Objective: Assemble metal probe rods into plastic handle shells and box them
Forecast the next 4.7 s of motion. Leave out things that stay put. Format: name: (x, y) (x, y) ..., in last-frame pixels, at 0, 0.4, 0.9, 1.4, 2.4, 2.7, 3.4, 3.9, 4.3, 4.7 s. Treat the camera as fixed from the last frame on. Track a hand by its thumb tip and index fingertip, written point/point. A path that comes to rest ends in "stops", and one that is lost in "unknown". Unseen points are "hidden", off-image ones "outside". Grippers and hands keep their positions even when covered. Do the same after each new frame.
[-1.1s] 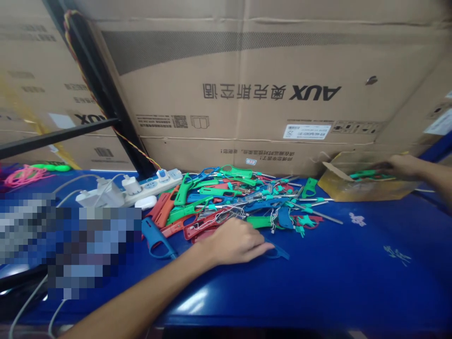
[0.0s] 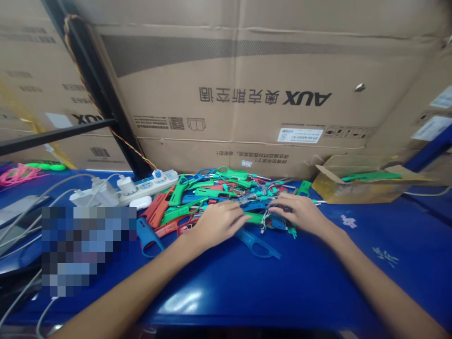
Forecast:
green plastic handle shell: hidden hidden hidden (244, 197) (243, 269) stops
left hand: (249, 218)/(240, 220) (224, 198)/(222, 196) (230, 203)/(226, 198) (245, 212)/(255, 197) (230, 198)/(234, 193) (236, 209)/(240, 206) (234, 206)/(238, 204) (235, 208)/(239, 206) (238, 202)/(241, 188) (238, 203)/(239, 195)
right hand: (271, 210)/(270, 207) (270, 208)/(269, 211) (268, 210)/(268, 213) (266, 214)/(262, 191) (262, 276)/(270, 263) (261, 265)/(265, 253) (281, 195)/(276, 193) (286, 197)/(280, 197) (284, 194)/(278, 192) (285, 196)/(277, 191)

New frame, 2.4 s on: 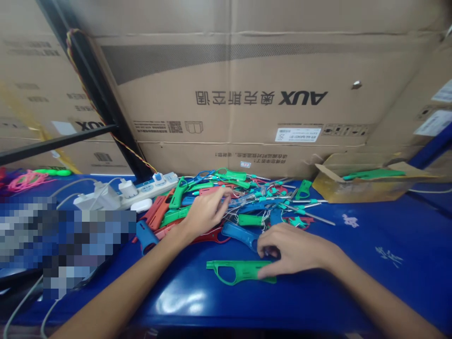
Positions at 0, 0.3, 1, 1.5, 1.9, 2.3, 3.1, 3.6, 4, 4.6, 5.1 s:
metal probe rod with teal collar and wires: hidden hidden hidden hidden hidden (259, 194) (256, 203) (255, 198) (254, 187) (280, 203) (286, 196)
left hand: (228, 200)/(233, 195) (235, 211)/(239, 207) (233, 207)/(237, 206) (234, 210)/(238, 207) (237, 204)/(239, 189) (236, 204)/(238, 196) (236, 204)/(240, 197) (233, 202)/(239, 196) (232, 199)/(238, 194) (249, 219)/(255, 201) (248, 222)/(247, 214)
right hand: (261, 278)/(269, 265) (260, 266)/(264, 254) (280, 196)/(276, 194) (285, 198)/(280, 198) (283, 195)/(277, 193) (283, 196)/(275, 192) (269, 212)/(261, 201) (276, 203)/(273, 194) (274, 200)/(272, 192) (263, 212)/(254, 207) (269, 202)/(261, 198)

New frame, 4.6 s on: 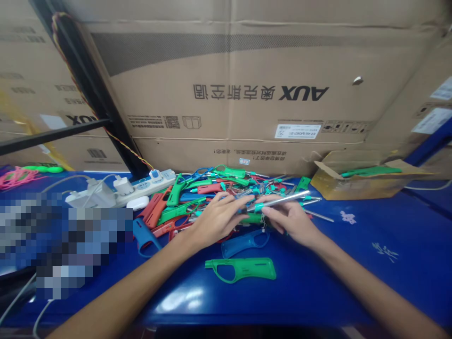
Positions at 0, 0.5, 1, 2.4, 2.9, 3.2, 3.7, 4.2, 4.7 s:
metal probe rod with teal collar and wires: (280, 201) (285, 193) (291, 186) (307, 187) (307, 187) (308, 183) (305, 185) (300, 195) (300, 194)
left hand: (248, 216)/(254, 198) (247, 220)/(246, 211) (243, 210)/(246, 222) (232, 199)/(240, 199) (228, 193)/(238, 190) (234, 194)/(242, 191) (235, 195)/(242, 191) (245, 206)/(246, 217) (249, 211)/(253, 217)
right hand: (262, 209)/(253, 204) (268, 199)/(260, 195) (274, 192)/(268, 189) (285, 190)/(278, 185) (287, 189)/(276, 184) (288, 183)/(279, 182) (286, 185)/(278, 187) (270, 201)/(264, 196) (271, 201)/(263, 198)

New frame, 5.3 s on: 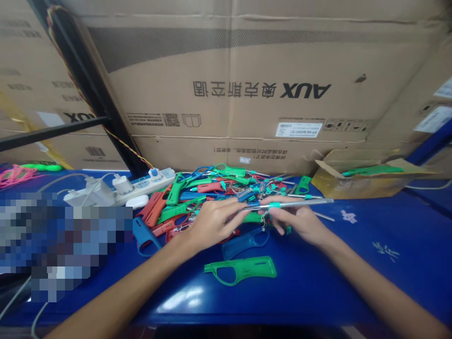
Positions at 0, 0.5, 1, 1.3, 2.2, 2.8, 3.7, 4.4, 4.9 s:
metal probe rod with teal collar and wires: (298, 203) (297, 215) (297, 218) (296, 220) (296, 224) (289, 210) (257, 226) (224, 202) (223, 201)
left hand: (247, 213)/(251, 210) (249, 218)/(253, 207) (250, 224)/(250, 217) (251, 228)/(253, 220) (256, 235)/(253, 229) (256, 232)/(252, 226) (272, 272)/(280, 218) (248, 213)/(243, 207) (250, 219)/(241, 214)
right hand: (269, 210)/(260, 206) (270, 215)/(261, 211) (270, 224)/(262, 217) (269, 228)/(260, 220) (268, 237)/(259, 228) (260, 219)/(258, 223) (249, 239)/(251, 247) (251, 243)/(251, 243) (253, 236)/(251, 239)

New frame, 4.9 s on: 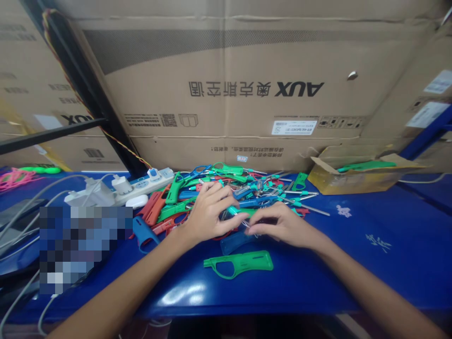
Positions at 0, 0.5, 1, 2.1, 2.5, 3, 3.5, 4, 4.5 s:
green plastic handle shell: (239, 262) (239, 262) (239, 262) (256, 234) (255, 228) (248, 230) stops
metal probe rod with teal collar and wires: (220, 199) (220, 202) (215, 199) (212, 196) (217, 201) (212, 205) (210, 210) (208, 218) (202, 243)
small black igniter piece: hidden hidden hidden hidden hidden (270, 217) (269, 223) (269, 225) (269, 227)
left hand: (246, 215)/(238, 211) (249, 223)/(240, 218) (243, 213)/(236, 214) (241, 207)/(234, 209) (245, 214)/(237, 214) (241, 212)/(231, 215) (239, 219)/(228, 224) (237, 222)/(224, 228) (230, 235)/(223, 234)
right hand: (249, 231)/(248, 234) (250, 217)/(251, 222) (252, 211)/(247, 210) (269, 229)/(277, 227) (262, 214)/(265, 217) (256, 226)/(255, 222) (255, 232)/(247, 227) (256, 231)/(245, 233) (258, 231)/(250, 234)

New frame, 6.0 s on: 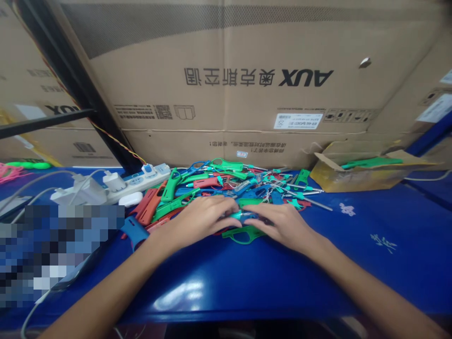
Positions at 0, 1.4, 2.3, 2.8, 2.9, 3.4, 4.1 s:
metal probe rod with teal collar and wires: (212, 220) (206, 208) (213, 206) stops
small black igniter piece: (266, 220) (281, 213) (283, 212) (284, 214) stops
left hand: (242, 225)/(233, 218) (226, 211)/(228, 201) (238, 208)/(237, 206) (237, 206)/(233, 209) (238, 206)/(233, 209) (238, 208)/(235, 206) (238, 209)/(234, 203)
right hand: (249, 224)/(243, 211) (262, 210)/(255, 205) (261, 210)/(254, 208) (263, 211)/(254, 207) (263, 211)/(255, 207) (263, 211)/(257, 206) (265, 208)/(260, 204)

